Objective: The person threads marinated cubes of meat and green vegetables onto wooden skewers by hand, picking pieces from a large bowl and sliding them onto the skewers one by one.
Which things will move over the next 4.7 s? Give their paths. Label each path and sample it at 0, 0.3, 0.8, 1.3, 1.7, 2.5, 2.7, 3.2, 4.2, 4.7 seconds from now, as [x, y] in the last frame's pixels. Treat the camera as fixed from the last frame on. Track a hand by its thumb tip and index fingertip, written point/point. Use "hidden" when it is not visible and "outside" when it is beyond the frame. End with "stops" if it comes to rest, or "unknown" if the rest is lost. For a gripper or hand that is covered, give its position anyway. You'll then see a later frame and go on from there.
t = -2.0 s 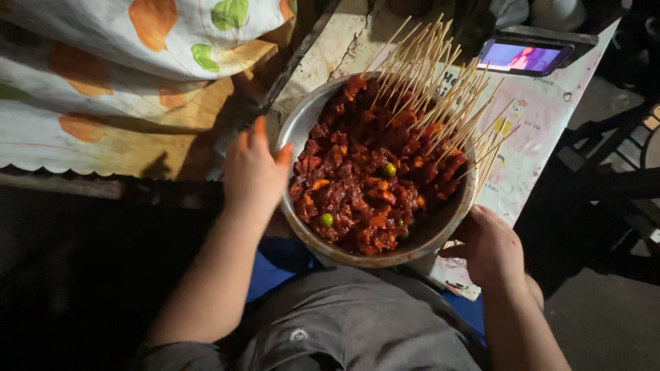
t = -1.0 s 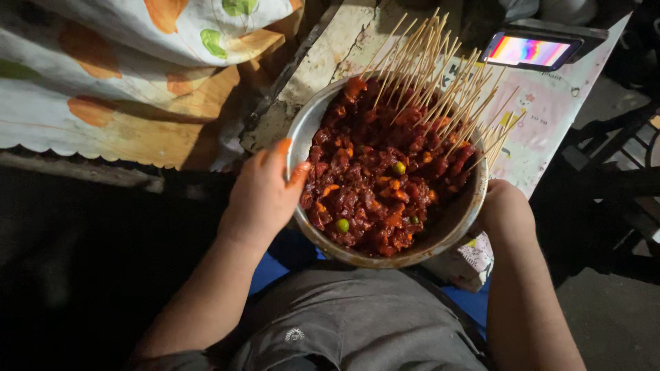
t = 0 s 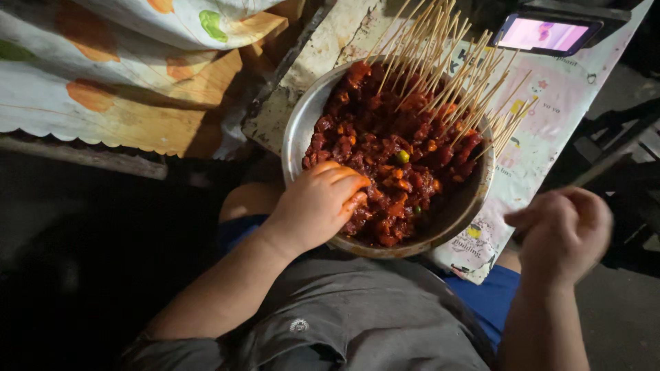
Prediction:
wooden skewer: hidden hidden [408, 196] [414, 199] [407, 204] [426, 197] [433, 200] [423, 195] [445, 197] [439, 197]
left hand: [361, 199]/[363, 182] [363, 208]/[369, 187] [379, 190]/[377, 183] [365, 184]/[369, 175] [359, 185]/[362, 173] [344, 191]/[359, 162] [335, 163]/[334, 131] [350, 202]/[356, 188] [351, 176]/[356, 165] [352, 168]/[366, 150]
right hand: [560, 195]/[544, 192] [482, 248]/[467, 241] [423, 253]/[411, 246] [427, 254]/[415, 246] [417, 262]/[411, 249] [438, 258]/[426, 246] [443, 260]/[431, 247] [433, 255]/[421, 242] [446, 255]/[439, 242] [439, 256]/[431, 243]

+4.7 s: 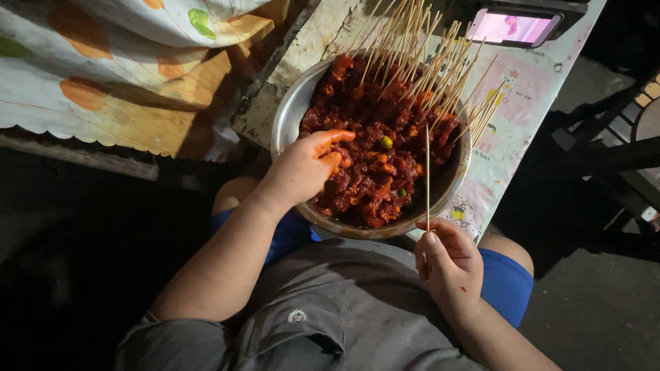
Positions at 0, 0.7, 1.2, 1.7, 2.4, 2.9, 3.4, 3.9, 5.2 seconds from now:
wooden skewer: [428, 178] [421, 179] [419, 184] [423, 178] [428, 176] [429, 180] [430, 177] [430, 178] [451, 177]
left hand: [343, 152]/[355, 135] [354, 159]/[364, 146] [352, 170]/[358, 160] [341, 167]/[338, 143] [356, 209]/[391, 188] [370, 187]/[387, 174] [333, 178]/[345, 140] [323, 156]/[322, 127] [377, 176]/[383, 174]
right hand: [430, 235]/[422, 223] [426, 237]/[420, 226] [426, 238]/[417, 228] [428, 237]/[422, 226] [432, 238]/[427, 224] [433, 241]/[428, 228] [434, 240]/[429, 226] [434, 238]/[428, 224] [446, 236]/[437, 222]

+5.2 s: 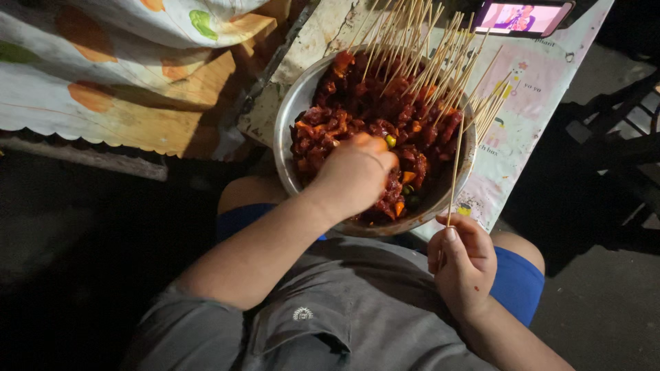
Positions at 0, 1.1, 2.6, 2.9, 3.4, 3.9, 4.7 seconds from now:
wooden skewer: [455, 172] [418, 174] [392, 191] [391, 192] [392, 186] [406, 168] [443, 166]
orange-red marinated meat cube: hidden [372, 139] [382, 149] [381, 152] [384, 148] [411, 189] [440, 188]
left hand: [380, 173]/[386, 171] [365, 135]/[381, 137] [371, 141]/[388, 145] [370, 142]/[388, 144] [373, 140]/[389, 142] [407, 185]/[421, 173] [387, 188]/[387, 183]
right hand: [451, 232]/[442, 217] [424, 230]/[417, 224] [408, 237]/[405, 228] [407, 236]/[401, 231] [409, 240]/[404, 232] [423, 230]/[413, 230] [444, 231]/[432, 224]

